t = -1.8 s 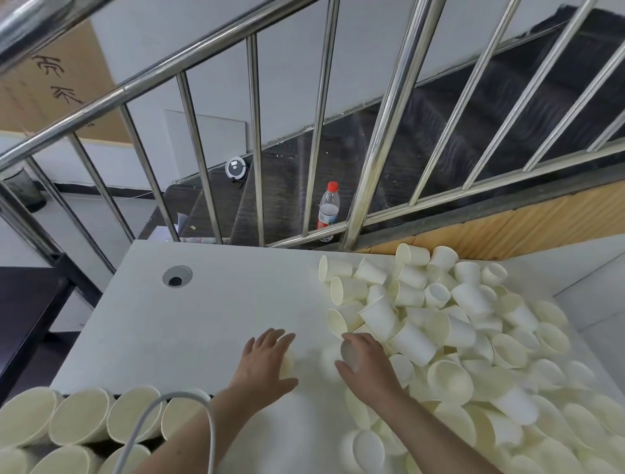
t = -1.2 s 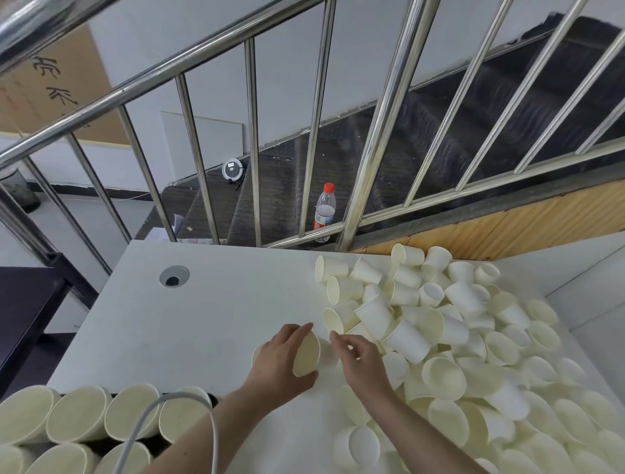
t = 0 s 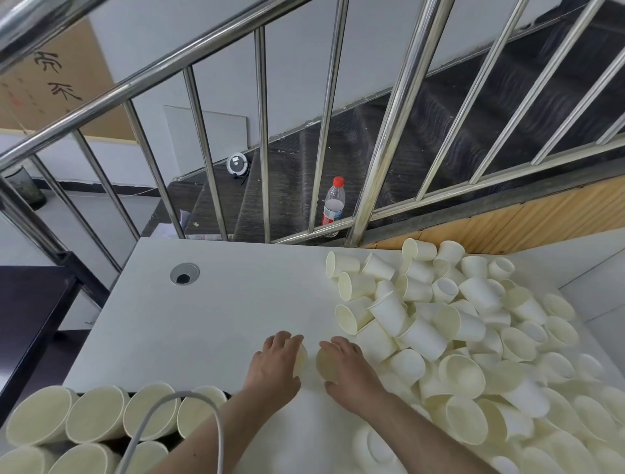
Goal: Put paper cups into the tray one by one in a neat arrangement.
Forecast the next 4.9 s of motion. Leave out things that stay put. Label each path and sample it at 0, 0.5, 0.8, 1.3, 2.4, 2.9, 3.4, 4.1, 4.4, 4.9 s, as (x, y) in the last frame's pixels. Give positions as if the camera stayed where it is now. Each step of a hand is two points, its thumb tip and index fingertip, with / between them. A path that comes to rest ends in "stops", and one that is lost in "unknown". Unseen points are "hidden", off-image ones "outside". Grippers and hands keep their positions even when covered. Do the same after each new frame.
white paper cup: (292, 360) (298, 370) (279, 403) outside (158, 458) (154, 461) (139, 462) stops
white paper cup: (331, 363) (336, 372) (330, 407) outside outside (195, 472) stops
left hand: (296, 370)/(301, 328) (302, 383)/(303, 337) (282, 432)/(280, 374) outside/(150, 468) outside/(147, 433) outside/(148, 430) outside/(229, 424) (334, 390)/(329, 353) (331, 341)/(325, 311) (325, 337)/(320, 310)
right hand: (327, 377)/(322, 337) (329, 387)/(330, 340) (319, 430)/(320, 372) outside/(235, 453) outside/(188, 434) outside/(192, 434) outside/(269, 428) (379, 398)/(388, 354) (378, 332)/(392, 295) (372, 315)/(387, 281)

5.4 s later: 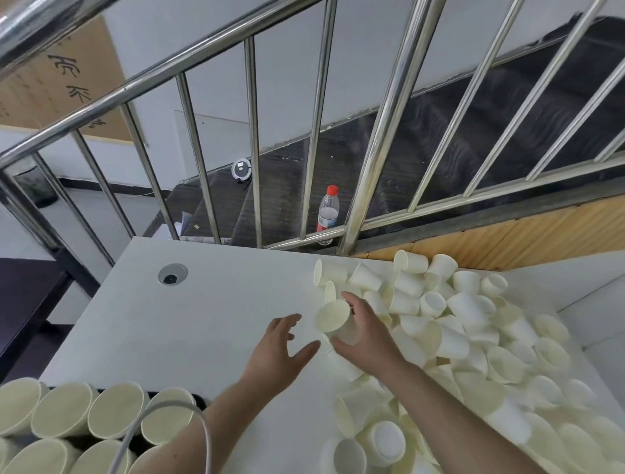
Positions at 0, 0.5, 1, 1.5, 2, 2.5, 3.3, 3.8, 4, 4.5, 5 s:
white paper cup: (337, 321) (300, 340) (284, 363) (291, 356) (306, 355) (288, 393) outside outside outside outside outside
white paper cup: (403, 352) (403, 352) (398, 346) (376, 328) (357, 352) (345, 394) outside outside outside outside outside
left hand: (319, 340)/(300, 310) (315, 351)/(295, 311) (289, 375)/(287, 332) (299, 368)/(294, 326) (313, 366)/(308, 324) (292, 416)/(292, 362) outside outside outside outside outside
right hand: (329, 335)/(341, 291) (335, 361)/(345, 310) (382, 356)/(397, 316) (369, 347)/(378, 299) (349, 370)/(347, 324) (338, 418)/(337, 361) outside outside outside outside outside

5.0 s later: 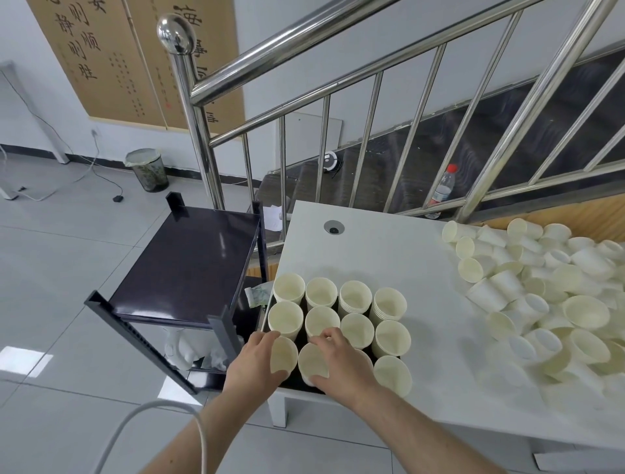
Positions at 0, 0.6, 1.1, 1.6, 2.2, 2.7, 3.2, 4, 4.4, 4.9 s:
white paper cup: (475, 269) (475, 269) (475, 269) (475, 269) (475, 269) (474, 263) (441, 274) (432, 271) stops
white paper cup: (473, 249) (473, 249) (473, 249) (473, 249) (473, 249) (473, 249) (473, 249) (468, 250) (457, 253) (452, 266)
left hand: (287, 366)/(277, 326) (350, 343)/(339, 311) (475, 351)/(459, 316) (493, 305)/(481, 278) (454, 264)/(445, 246) (455, 264)/(446, 247) (449, 277)/(434, 249) (443, 276)/(428, 248) stops
right hand: (313, 371)/(310, 334) (377, 358)/(368, 322) (494, 361)/(490, 324) (514, 316)/(513, 291) (484, 261)/(486, 253) (489, 256)/(479, 251) (449, 266)/(442, 261) (470, 243)/(472, 241) (472, 245)/(463, 238) (456, 268)/(450, 245)

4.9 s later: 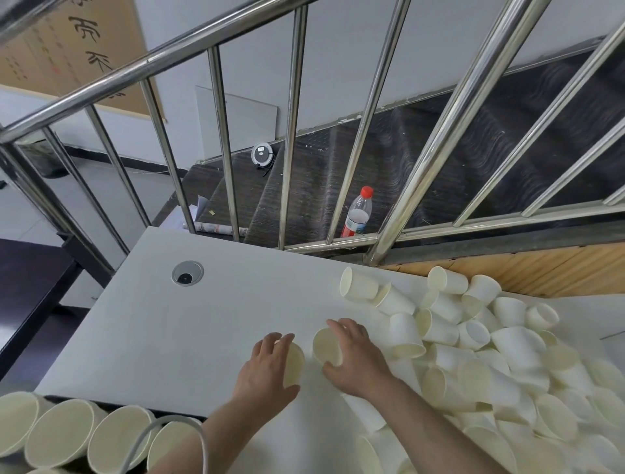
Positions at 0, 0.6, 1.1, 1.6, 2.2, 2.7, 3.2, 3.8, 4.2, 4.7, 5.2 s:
white paper cup: (289, 364) (295, 375) outside outside outside outside outside stops
white paper cup: (330, 347) (335, 369) (344, 471) outside outside outside outside outside outside hidden hidden
left hand: (299, 378)/(292, 327) (299, 388)/(301, 337) outside/(291, 426) outside outside outside outside outside outside (334, 379)/(331, 342) (320, 333)/(319, 304)
right hand: (324, 361)/(328, 318) (327, 381)/(322, 335) outside/(329, 426) outside outside outside outside outside outside (372, 367)/(373, 331) (363, 300)/(357, 263)

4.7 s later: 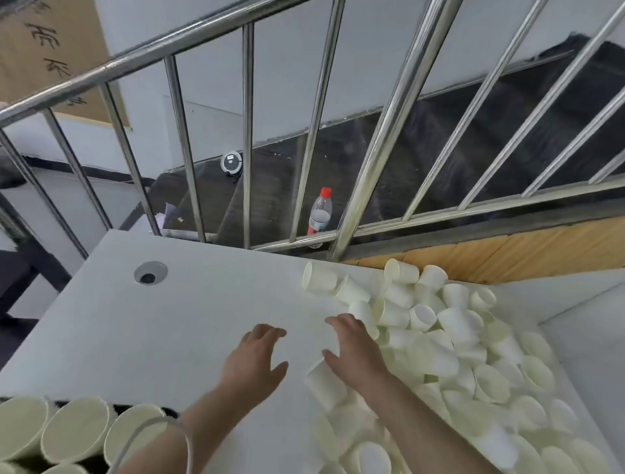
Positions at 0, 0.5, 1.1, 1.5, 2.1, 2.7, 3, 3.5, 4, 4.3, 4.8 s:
white paper cup: (319, 278) (315, 276) (286, 305) (287, 323) (284, 321) (281, 324) (281, 325) (279, 325) (268, 352) (241, 422) outside
white paper cup: (363, 317) (363, 317) (363, 317) (363, 317) (360, 318) (356, 314) (341, 318) (335, 321) (329, 344) (316, 411) outside
left hand: (288, 353)/(286, 322) (277, 316)/(276, 290) (279, 309)/(268, 285) (280, 333)/(278, 295) (290, 326)/(287, 292) (287, 330)/(284, 294) (285, 332)/(284, 297) (280, 332)/(283, 296) (270, 368)/(274, 321) (243, 445)/(248, 382) outside
right hand: (324, 342)/(325, 311) (321, 288)/(315, 256) (276, 322)/(284, 290) (295, 338)/(292, 304) (343, 325)/(358, 305) (347, 314)/(362, 297) (330, 317)/(337, 296) (330, 324)/(328, 296) (322, 357)/(317, 316) (309, 435)/(302, 381) outside

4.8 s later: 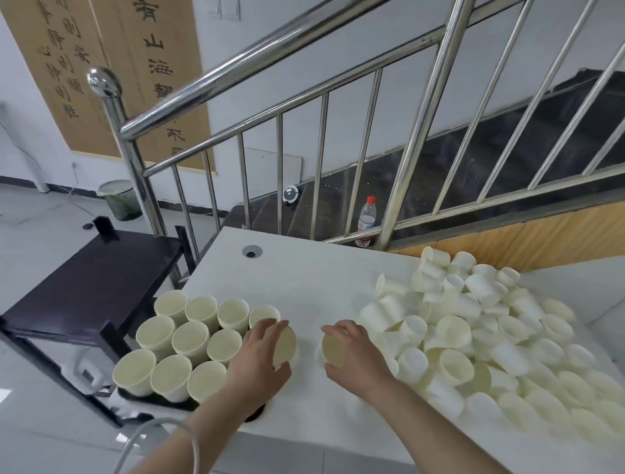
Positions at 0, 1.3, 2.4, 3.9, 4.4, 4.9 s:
white paper cup: (282, 347) (127, 363) (133, 367) hidden hidden hidden
white paper cup: (335, 350) (157, 366) (162, 374) hidden hidden hidden
white paper cup: (376, 318) (376, 318) (376, 318) (376, 318) (376, 318) (371, 304)
left hand: (286, 360)/(285, 317) (129, 371)/(136, 328) (138, 372)/(144, 340) (374, 321)/(372, 304) (373, 298)/(369, 293) (373, 296)/(370, 300)
right hand: (329, 360)/(321, 323) (152, 382)/(156, 340) (164, 383)/(168, 350) (392, 334)/(394, 312) (392, 297)/(394, 282) (389, 298)/(395, 295)

